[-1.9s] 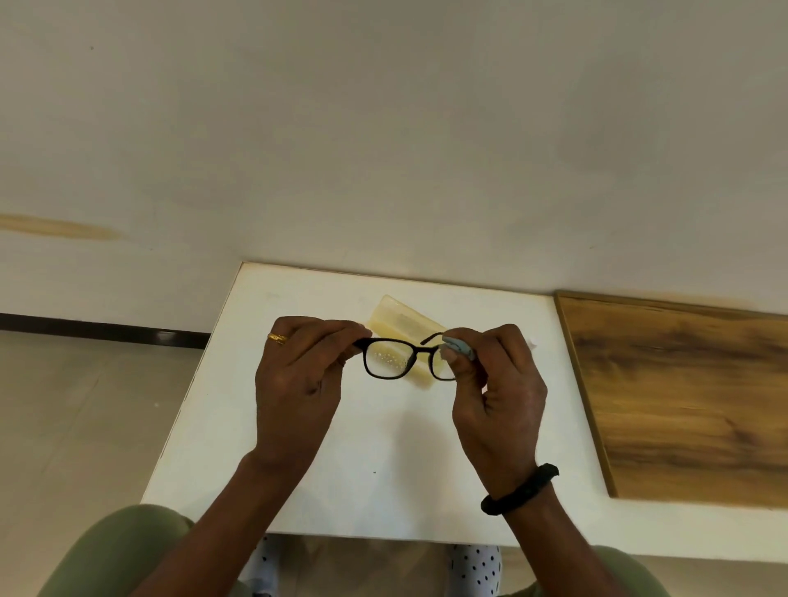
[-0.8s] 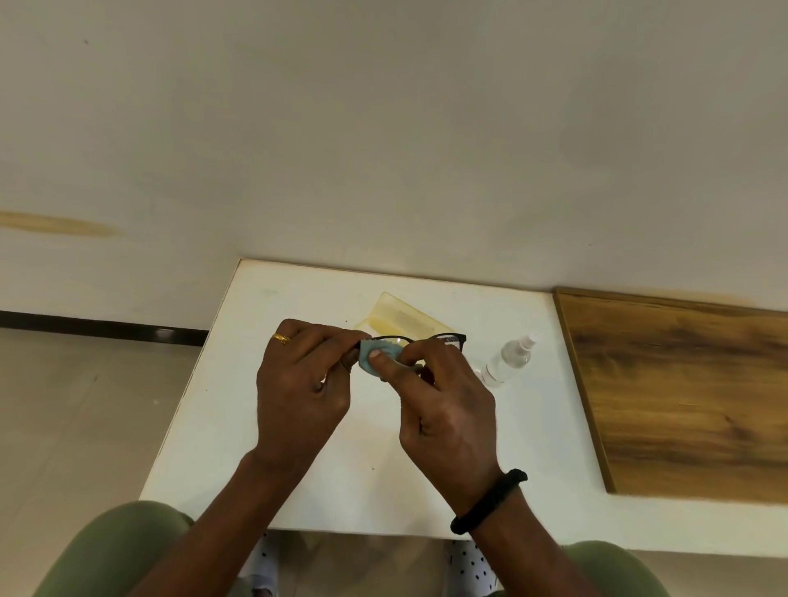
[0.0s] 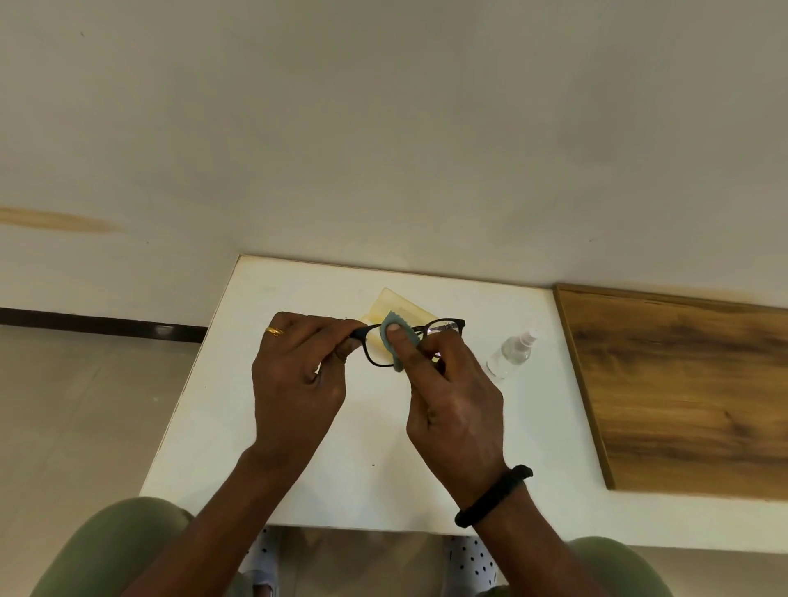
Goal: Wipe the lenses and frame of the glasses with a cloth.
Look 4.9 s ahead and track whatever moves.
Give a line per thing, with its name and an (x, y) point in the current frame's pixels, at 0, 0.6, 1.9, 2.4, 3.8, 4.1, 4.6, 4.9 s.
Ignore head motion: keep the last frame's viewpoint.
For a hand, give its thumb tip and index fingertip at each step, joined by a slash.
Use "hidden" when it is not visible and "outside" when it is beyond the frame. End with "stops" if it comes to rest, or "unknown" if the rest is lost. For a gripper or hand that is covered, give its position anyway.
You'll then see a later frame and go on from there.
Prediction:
black-framed glasses: (415, 332) (414, 324) (407, 329) (400, 326) (406, 324) (401, 334) (408, 331) (417, 336)
blue-green cleaning cloth: (398, 335) (403, 350) (435, 327) (439, 348) (444, 328) (429, 340) (513, 370) (493, 420)
left hand: (344, 335)/(344, 318) (342, 330)/(343, 312) (339, 327)/(343, 312) (331, 327)/(337, 313) (339, 326)/(344, 313) (336, 327)/(340, 314) (343, 328)/(349, 313) (355, 330)/(358, 317)
right hand: (425, 368)/(400, 321) (425, 372)/(393, 341) (450, 353)/(428, 323) (454, 364)/(437, 349) (459, 350)/(439, 310) (441, 361)/(419, 339) (524, 363)/(510, 357) (505, 413)/(502, 416)

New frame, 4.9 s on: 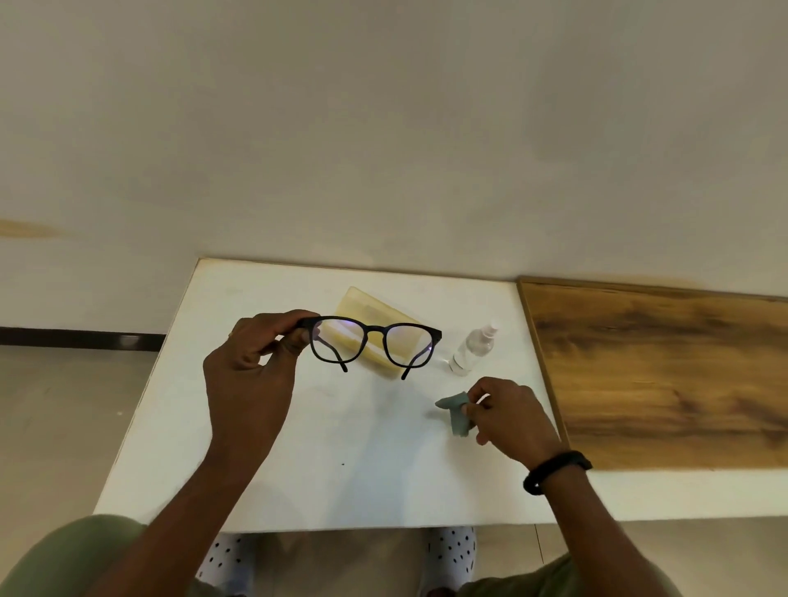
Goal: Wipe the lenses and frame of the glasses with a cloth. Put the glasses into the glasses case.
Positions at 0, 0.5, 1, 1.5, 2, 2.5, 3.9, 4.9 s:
black-framed glasses: (376, 332) (372, 333) (370, 336) (386, 343) (381, 344) (388, 341) (380, 345) (353, 367)
translucent yellow glasses case: (373, 331) (373, 331) (373, 331) (373, 331) (373, 331) (373, 331) (353, 355) (356, 357)
left hand: (312, 330)/(314, 316) (308, 330)/(311, 315) (304, 333)/(309, 315) (315, 338)/(325, 321) (315, 337)/(322, 321) (323, 339)/(328, 323) (321, 383)/(312, 372) (327, 383)/(299, 338)
right hand: (469, 405)/(467, 407) (475, 397)/(481, 403) (432, 363)/(433, 334) (451, 352)/(444, 341) (449, 359)/(436, 345) (460, 354)/(447, 340) (438, 356)/(432, 347) (405, 368)/(398, 362)

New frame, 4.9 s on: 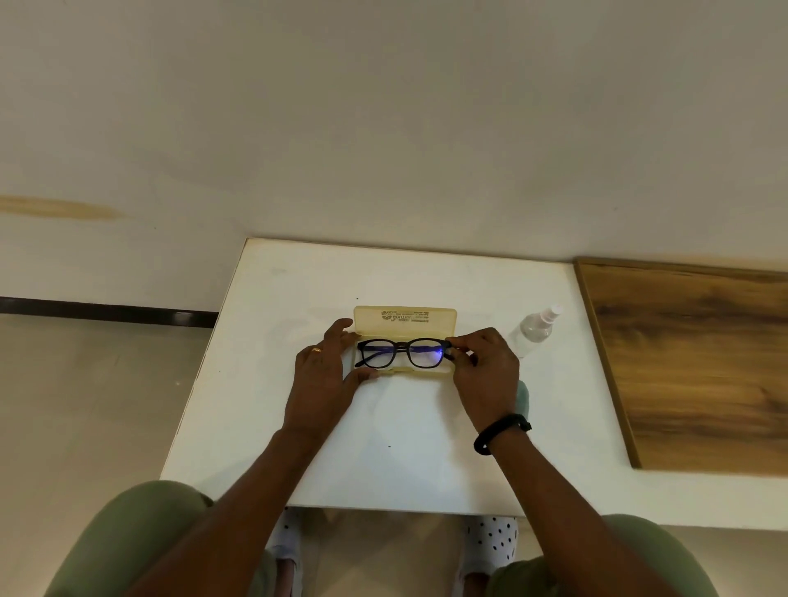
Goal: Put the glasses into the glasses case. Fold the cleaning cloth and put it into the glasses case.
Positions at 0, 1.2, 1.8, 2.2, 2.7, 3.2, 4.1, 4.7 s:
blue-green cleaning cloth: (522, 399) (522, 399) (522, 399) (522, 399) (495, 373) (458, 356) (480, 386) (464, 392)
left hand: (375, 363)/(346, 318) (378, 351)/(354, 313) (376, 340)/(348, 311) (428, 391)/(424, 362) (448, 382)/(450, 369) (418, 344)/(429, 342) (427, 346)/(444, 358) (424, 332)/(441, 344)
right hand: (454, 351)/(447, 345) (470, 378)/(459, 332) (468, 364)/(462, 338) (551, 403)/(543, 398) (492, 374)/(487, 387) (460, 353)/(442, 359) (474, 336)/(451, 354) (485, 350)/(459, 346)

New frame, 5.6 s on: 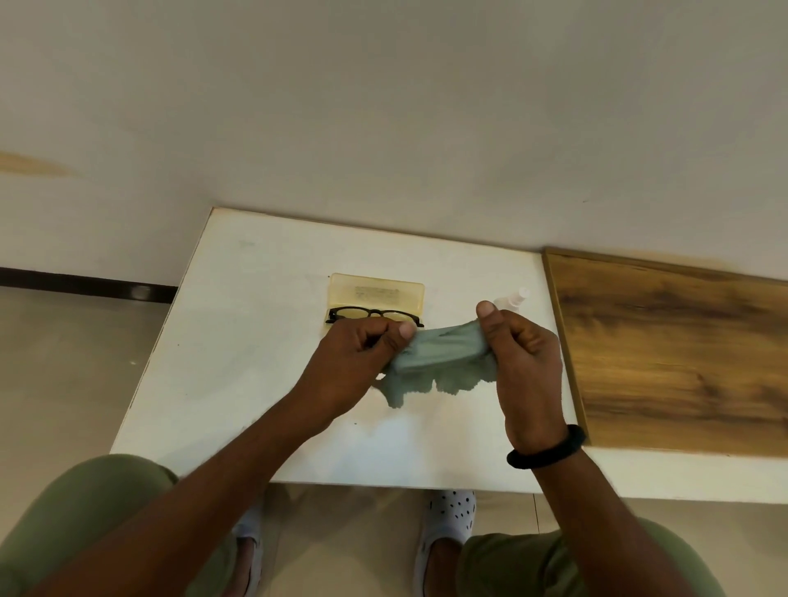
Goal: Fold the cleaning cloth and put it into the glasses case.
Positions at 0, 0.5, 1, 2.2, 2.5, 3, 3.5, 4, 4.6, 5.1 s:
blue-green cleaning cloth: (441, 359) (448, 364) (449, 359) (434, 349) (415, 340) (401, 348) (401, 343) (384, 332) (393, 339) (389, 436)
left hand: (411, 317)/(412, 351) (420, 339)/(437, 337) (404, 336)/(418, 327) (387, 327)/(384, 313) (366, 319)/(370, 301) (349, 313)/(356, 295) (344, 306)/(360, 294) (328, 283)/(329, 254) (337, 323)/(337, 299) (340, 461)/(357, 447)
right hand: (484, 302)/(480, 347) (490, 304)/(467, 319) (485, 319)/(465, 318) (475, 332)/(463, 328) (465, 329)/(462, 328) (467, 352)/(450, 340) (459, 346)/(451, 357) (441, 356)/(431, 351) (464, 346)/(460, 341) (449, 468)/(437, 470)

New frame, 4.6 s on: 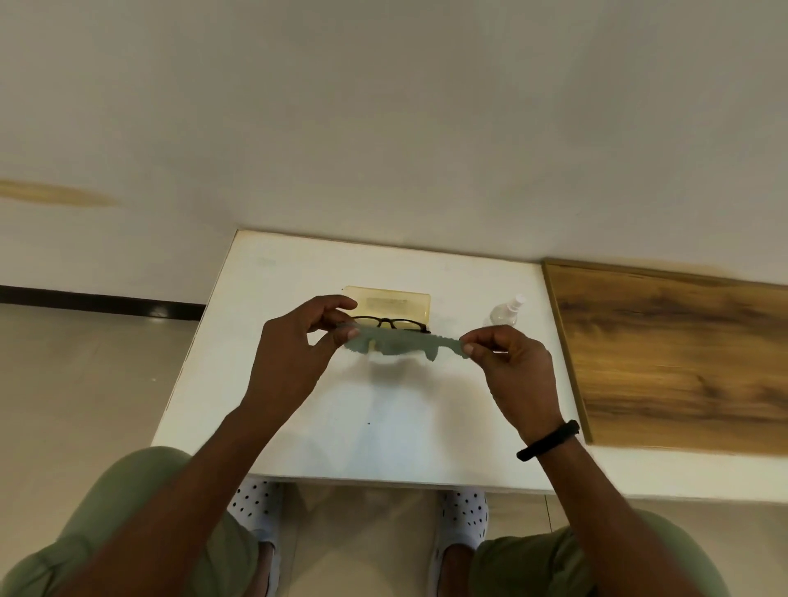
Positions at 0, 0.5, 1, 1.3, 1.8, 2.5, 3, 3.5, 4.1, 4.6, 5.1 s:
blue-green cleaning cloth: (404, 341) (402, 433) (404, 422) (400, 416) (401, 412) (396, 410) (398, 405) (391, 405) (406, 405) (423, 413) (426, 414)
left hand: (354, 327)/(354, 306) (358, 456)/(373, 444) (363, 425)/(370, 412) (356, 402)/(365, 392) (360, 391)/(365, 380) (339, 386)/(349, 381) (341, 384)/(345, 374) (336, 382)/(334, 389) (401, 373)/(397, 371) (431, 385)/(428, 378) (446, 382)/(434, 385)
right hand: (468, 347)/(464, 342) (459, 463)/(448, 465) (461, 428)/(457, 433) (463, 410)/(455, 413) (462, 397)/(453, 402) (457, 389)/(452, 378) (342, 449)/(349, 438) (334, 437)/(343, 444) (413, 412)/(407, 423) (440, 420)/(435, 426) (448, 425)/(443, 433)

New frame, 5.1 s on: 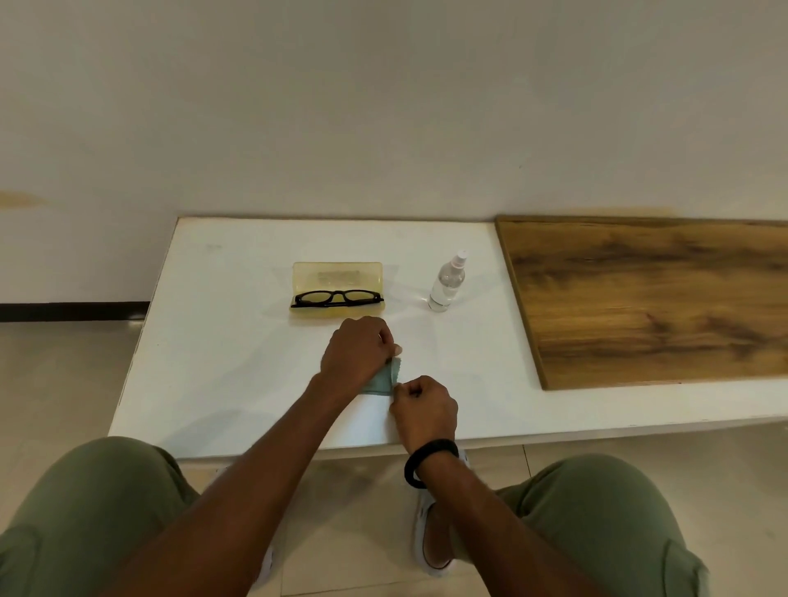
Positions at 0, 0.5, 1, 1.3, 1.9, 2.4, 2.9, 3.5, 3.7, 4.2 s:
blue-green cleaning cloth: (383, 379) (372, 371) (372, 373) (372, 373) (368, 375) (364, 342) (366, 367) (363, 354) (362, 351) (365, 344)
left hand: (400, 346)/(388, 351) (345, 366)/(350, 362) (357, 386)/(356, 355) (356, 377)/(354, 349) (351, 359)/(349, 355) (343, 330)/(345, 330) (346, 373)/(346, 373) (340, 346)/(341, 345) (341, 341)/(341, 339) (343, 334)/(344, 326)
right hand: (405, 387)/(400, 396) (411, 366)/(408, 359) (389, 387)/(386, 350) (394, 375)/(392, 345) (398, 373)/(398, 374) (391, 335)/(388, 335) (390, 371)/(385, 372) (388, 350)/(386, 351) (388, 346)/(387, 349) (390, 339)/(389, 338)

